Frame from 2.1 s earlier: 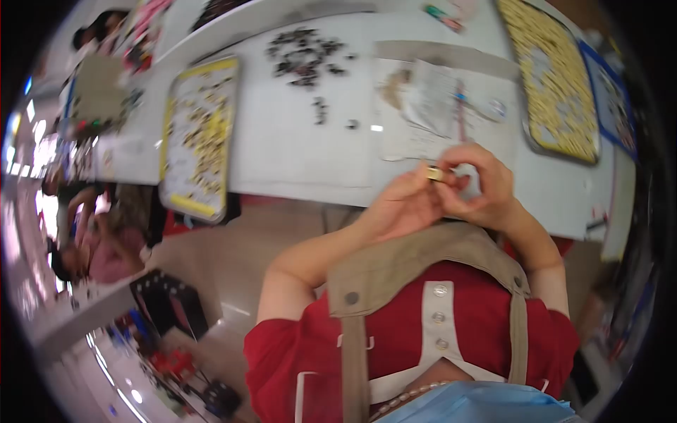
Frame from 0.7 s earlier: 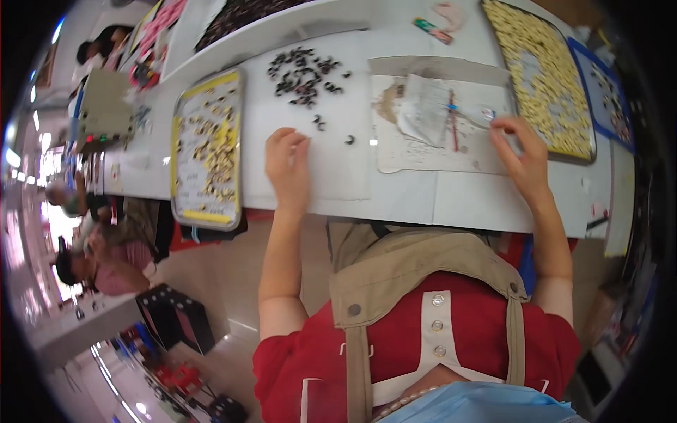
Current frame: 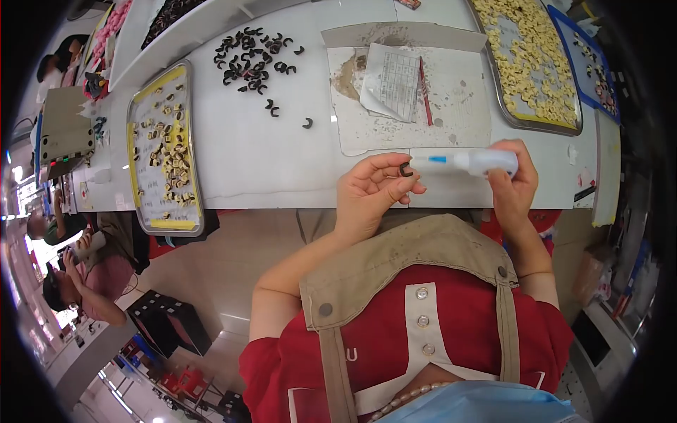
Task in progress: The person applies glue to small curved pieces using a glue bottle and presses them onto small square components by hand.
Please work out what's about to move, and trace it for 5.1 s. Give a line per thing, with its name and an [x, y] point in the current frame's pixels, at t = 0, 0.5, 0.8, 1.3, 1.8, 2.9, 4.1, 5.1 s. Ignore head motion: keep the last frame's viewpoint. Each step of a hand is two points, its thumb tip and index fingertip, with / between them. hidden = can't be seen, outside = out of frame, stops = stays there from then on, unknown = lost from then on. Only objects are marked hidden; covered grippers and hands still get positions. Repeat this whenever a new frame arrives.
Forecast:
translucent glue bottle with blue nozzle: [478, 162] [467, 195] [461, 196] [468, 194] [477, 194] [475, 198] [448, 80] [448, 80]
small dark curved piece: [404, 169] [405, 175] [402, 175] [404, 175] [409, 173] [407, 176] [423, 162] [414, 180]
left hand: [408, 181]/[404, 157] [406, 187]/[405, 163] [405, 187]/[403, 162] [408, 187]/[406, 162] [413, 186]/[410, 161] [411, 187]/[406, 163] [426, 174]/[426, 153] [411, 178]/[424, 165]
right hand: [487, 166]/[490, 151] [460, 204]/[477, 184] [452, 203]/[468, 183] [458, 199]/[477, 180] [467, 199]/[485, 182] [466, 203]/[484, 187] [528, 106]/[530, 93] [419, 191]/[419, 162]

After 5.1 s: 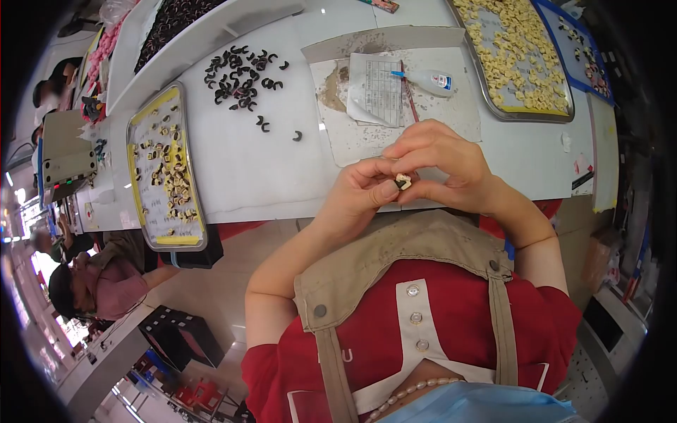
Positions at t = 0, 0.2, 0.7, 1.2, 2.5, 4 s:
translucent glue bottle with blue nozzle: [429, 81] [429, 81] [429, 81] [429, 81] [429, 81] [468, 160]
small dark curved piece: [399, 184] [412, 193] [409, 179] [387, 175] hidden hidden
small cream square component: [404, 181] [417, 191] [412, 186] [389, 182] hidden hidden
small dark curved piece: [264, 127] [264, 127] [264, 127] [264, 127] [264, 127] [392, 172]
left hand: [395, 183]/[408, 169] [412, 197]/[420, 176] [404, 177]/[430, 168] [374, 178]/[405, 174] [188, 206]/[180, 203] [385, 180]/[389, 162]
right hand: [403, 195]/[399, 167] [423, 200]/[420, 178] [409, 196]/[413, 168] [406, 186]/[402, 158] [421, 146]/[425, 104] [462, 173]/[466, 162]

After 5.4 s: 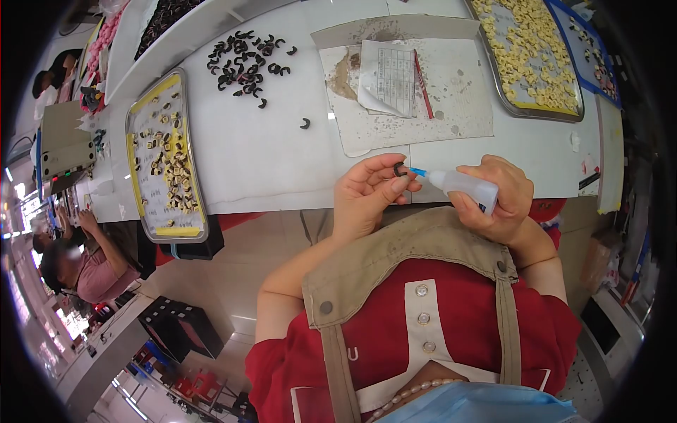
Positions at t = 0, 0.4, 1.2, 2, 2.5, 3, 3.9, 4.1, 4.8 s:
translucent glue bottle with blue nozzle: [462, 186] [465, 184] [465, 194] [494, 159] [443, 79] stops
small dark curved piece: [398, 169] [401, 169] [398, 171] [404, 169] [365, 156] [406, 155] [411, 165] [416, 176] [443, 206]
small cream square component: hidden hidden hidden hidden hidden hidden [417, 163] [423, 174] [451, 211]
left hand: [402, 181]/[399, 156] [405, 182]/[402, 157] [401, 183]/[397, 159] [408, 181]/[402, 157] [369, 166]/[363, 142] [409, 169]/[406, 143] [405, 171]/[413, 153] [412, 176]/[421, 159] [443, 209]/[450, 187]
right hand: [453, 192]/[464, 174] [458, 188]/[469, 173] [457, 198]/[467, 182] [492, 157]/[494, 145] [519, 83]/[518, 68] [528, 100]/[523, 88] [422, 170]/[407, 147] [428, 180]/[419, 158] [453, 215]/[454, 196]

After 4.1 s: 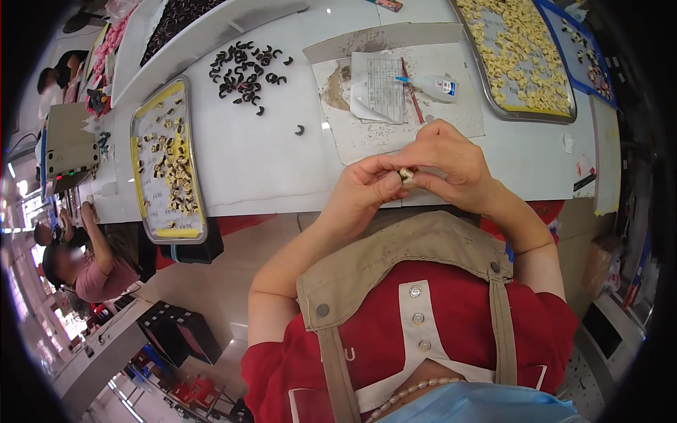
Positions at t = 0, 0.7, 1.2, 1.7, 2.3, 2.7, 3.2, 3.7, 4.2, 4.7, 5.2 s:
small dark curved piece: [402, 178] [428, 205] [394, 170] [389, 168] [390, 165] hidden hidden hidden hidden hidden hidden
small cream square component: [407, 174] [434, 209] [395, 177] [390, 174] [392, 172] hidden hidden hidden hidden hidden hidden
left hand: [397, 177]/[407, 162] [426, 208]/[434, 187] [380, 173]/[412, 169] [378, 174]/[406, 173] [376, 175]/[405, 172] [193, 202]/[186, 198] [230, 224]/[230, 224] [266, 271]/[278, 276] [278, 240]/[281, 235] [294, 227]/[296, 212] [335, 249]/[352, 219]
right hand: [413, 181]/[402, 159] [436, 213]/[436, 194] [405, 187]/[403, 160] [409, 182]/[406, 152] [403, 181]/[404, 139] [386, 154]/[375, 118] [383, 145]/[375, 127] [380, 135]/[373, 122] [382, 144]/[377, 132] [392, 157]/[389, 149] [379, 224]/[372, 205]

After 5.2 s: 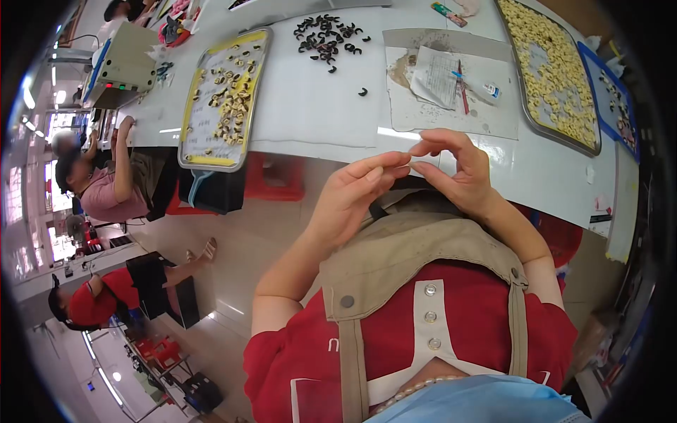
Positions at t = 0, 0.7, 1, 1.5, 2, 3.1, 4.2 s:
left hand: [379, 170]/[398, 156] [382, 186]/[398, 159] [385, 185]/[401, 158] [386, 168]/[396, 162] [392, 169]/[398, 165] [364, 99]/[367, 97] [361, 99]/[358, 89]
right hand: [421, 164]/[422, 135] [407, 165]/[400, 147] [408, 164]/[402, 149] [408, 166]/[406, 143] [418, 161]/[415, 131] [509, 125]/[503, 117] [486, 98]/[490, 83]

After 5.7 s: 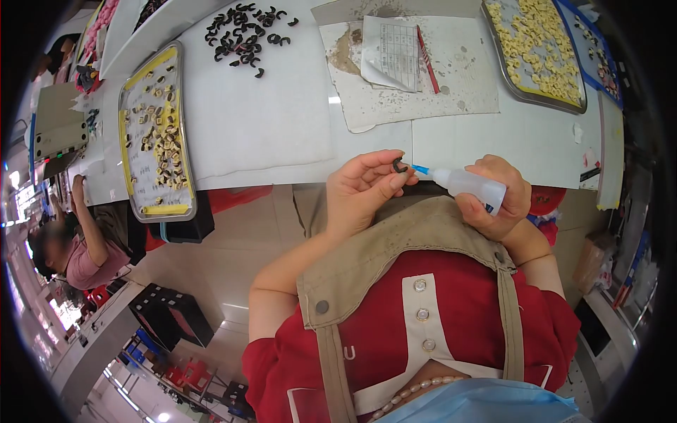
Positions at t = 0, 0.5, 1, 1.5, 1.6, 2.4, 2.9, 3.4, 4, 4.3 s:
translucent glue bottle with blue nozzle: [469, 186] [466, 186] [471, 182] [475, 185] [472, 186] [474, 181] [449, 57] [456, 55] stops
small dark curved piece: [398, 165] [400, 165] [406, 163] [405, 157] [403, 157] [408, 158] [405, 130] [424, 125] [438, 133] [418, 131]
small cream square component: hidden hidden hidden hidden hidden hidden hidden hidden [445, 136] [428, 134]
left hand: [403, 178]/[398, 153] [403, 179]/[399, 152] [406, 176]/[401, 151] [403, 173]/[398, 146] [401, 172]/[396, 146] [402, 173]/[399, 149] [393, 152]/[390, 126] [416, 142]/[413, 119] [425, 144]/[427, 124] [413, 141]/[411, 122]
right hand: [453, 195]/[471, 170] [451, 193]/[469, 171] [455, 190]/[474, 168] [460, 192]/[479, 171] [457, 193]/[476, 172] [462, 187]/[480, 165] [468, 64]/[473, 53] [525, 64]/[526, 58] [449, 136]/[444, 112] [436, 135]/[428, 116]

